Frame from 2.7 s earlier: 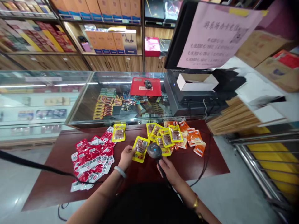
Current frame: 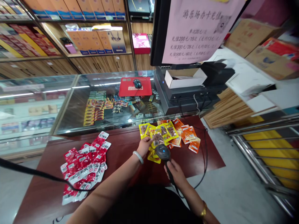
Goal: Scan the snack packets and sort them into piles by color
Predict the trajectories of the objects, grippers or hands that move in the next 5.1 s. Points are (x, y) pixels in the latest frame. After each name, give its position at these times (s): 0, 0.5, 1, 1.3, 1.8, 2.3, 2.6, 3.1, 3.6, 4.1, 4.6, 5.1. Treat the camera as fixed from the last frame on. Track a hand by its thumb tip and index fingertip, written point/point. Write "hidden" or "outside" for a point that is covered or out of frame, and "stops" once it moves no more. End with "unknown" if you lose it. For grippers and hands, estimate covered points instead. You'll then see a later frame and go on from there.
handheld barcode scanner: (163, 152) (159, 153) (139, 159) (128, 162) (131, 155) (133, 146) (135, 146) (133, 148) (136, 146) (138, 150) (134, 153) (137, 154)
red and white snack packet: (101, 139) (101, 139) (101, 139) (100, 139) (110, 136) (127, 135) (135, 131) (135, 131) (135, 131) hidden hidden hidden
red and white snack packet: (104, 148) (104, 148) (104, 148) (104, 148) (104, 148) (104, 148) (104, 148) (108, 146) (130, 135) (133, 133) stops
red and white snack packet: hidden hidden hidden hidden hidden hidden hidden hidden hidden hidden (82, 157) (104, 153)
left hand: (155, 139)/(153, 143) (146, 143)/(145, 143) (95, 146)/(94, 143) (100, 143)/(95, 139) (107, 135)/(107, 139) (127, 133)/(127, 136) (127, 134)/(126, 133) (111, 147)/(106, 145) (130, 133)/(129, 134) (123, 141)/(121, 138) (101, 156)/(96, 152) (111, 144)/(111, 147)

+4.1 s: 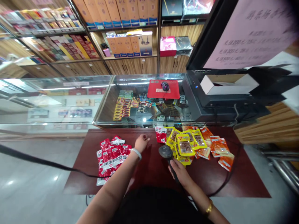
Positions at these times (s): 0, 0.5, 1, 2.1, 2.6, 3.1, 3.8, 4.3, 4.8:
handheld barcode scanner: (165, 152) (161, 154) (165, 156) (166, 156) (166, 156) (165, 156) (161, 156) (160, 160) (156, 162)
red and white snack packet: hidden (119, 148) (139, 149) (166, 143) (165, 143) (162, 148) stops
red and white snack packet: hidden hidden hidden hidden hidden hidden (134, 155) (153, 151) (165, 158)
left hand: (148, 139)/(146, 137) (128, 150)/(124, 145) (138, 141)/(137, 143) (163, 138)/(160, 141) (163, 138)/(160, 142) (140, 141)/(137, 138) (133, 146)/(132, 147) (154, 145)/(151, 149) (147, 153)/(146, 150)
right hand: (170, 160)/(170, 165) (166, 162)/(165, 165) (170, 165)/(169, 168) (172, 166)/(169, 167) (172, 165)/(169, 166) (170, 165)/(168, 167) (166, 166)/(165, 167) (166, 168)/(163, 168) (161, 169)/(159, 170)

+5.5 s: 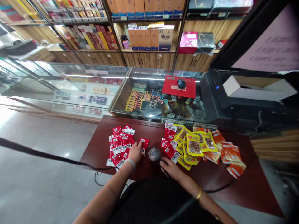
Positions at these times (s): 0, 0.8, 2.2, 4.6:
handheld barcode scanner: (154, 154) (162, 150) (161, 156) (162, 156)
red and white snack packet: (143, 146) (152, 149) (166, 146) hidden
left hand: (143, 152)/(141, 142) (152, 153)/(149, 148) (152, 138)/(149, 139) unknown
right hand: (160, 162)/(157, 162) (168, 159)/(165, 160) (167, 164)/(163, 162) (168, 164)/(165, 164)

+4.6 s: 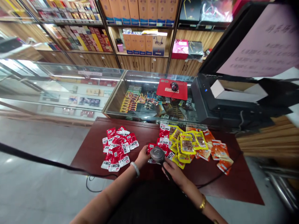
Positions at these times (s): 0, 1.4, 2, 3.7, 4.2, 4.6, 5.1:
handheld barcode scanner: (157, 155) (153, 154) (162, 151) (149, 156) (155, 156) (152, 156) (148, 156)
red and white snack packet: (132, 141) (144, 149) (153, 147) hidden hidden hidden hidden
red and white snack packet: hidden hidden hidden (142, 147) (152, 143) (158, 145) hidden
red and white snack packet: hidden hidden hidden hidden hidden (123, 160) (137, 155)
right hand: (163, 162)/(160, 163) (158, 161)/(156, 161) (167, 160)/(166, 164) (154, 164)/(152, 163) (161, 163)/(158, 164) unknown

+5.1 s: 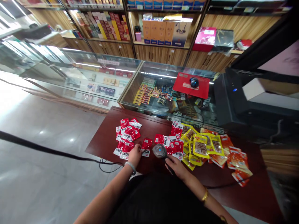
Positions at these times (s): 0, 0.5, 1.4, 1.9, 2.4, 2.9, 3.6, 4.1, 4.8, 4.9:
handheld barcode scanner: (159, 151) (166, 148) (164, 148) (164, 148) (166, 150) (160, 149) (167, 144) (168, 145) (152, 145) (152, 146)
red and white snack packet: (146, 147) (159, 145) hidden hidden hidden hidden hidden hidden hidden hidden
red and white snack packet: hidden (127, 150) (127, 149) (155, 146) (163, 145) hidden hidden hidden hidden hidden
red and white snack packet: hidden hidden hidden hidden hidden (124, 136) (157, 140) (161, 141) hidden hidden
left hand: (143, 151)/(141, 149) (154, 150)/(152, 149) (131, 151)/(123, 149) (153, 148)/(152, 144) (165, 146)/(163, 141) (132, 135)/(124, 133) (157, 143)/(154, 140) (165, 145)/(163, 139) (142, 141)/(138, 132) (143, 142)/(139, 133)

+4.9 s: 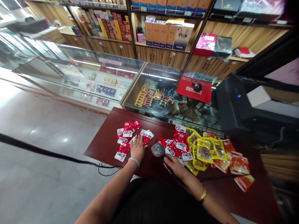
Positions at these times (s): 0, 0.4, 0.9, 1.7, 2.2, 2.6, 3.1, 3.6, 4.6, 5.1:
handheld barcode scanner: (158, 150) (160, 151) (163, 150) (168, 150) (168, 150) (169, 151) (163, 152) (162, 151) (152, 155) (156, 152)
red and white snack packet: (143, 136) (143, 132) (152, 133) (179, 140) hidden hidden hidden hidden hidden hidden
red and white snack packet: (148, 138) (148, 137) (148, 136) (149, 136) (156, 135) (162, 136) (169, 135) stops
red and white snack packet: hidden hidden hidden (135, 143) (135, 143) (135, 143) (139, 147) (150, 145) (161, 145) hidden
red and white snack packet: (122, 152) (122, 152) (122, 152) (122, 152) (122, 152) (122, 152) (122, 152) (122, 152) (123, 149) (147, 149)
left hand: (146, 145)/(142, 136) (145, 134)/(137, 131) (150, 133)/(147, 138) (151, 137)/(146, 131) (155, 135)/(153, 135) (161, 136)/(160, 136) (139, 143)/(138, 136) (149, 143)/(146, 141) (127, 153)/(119, 149) (148, 152)/(145, 148)
right hand: (164, 157)/(162, 159) (167, 158)/(164, 160) (169, 159)/(166, 160) (173, 159)/(170, 161) (173, 159)/(171, 162) (175, 159)/(172, 162) (169, 159)/(167, 161) (169, 159)/(166, 160) (159, 161)/(156, 161) (163, 160)/(160, 159)

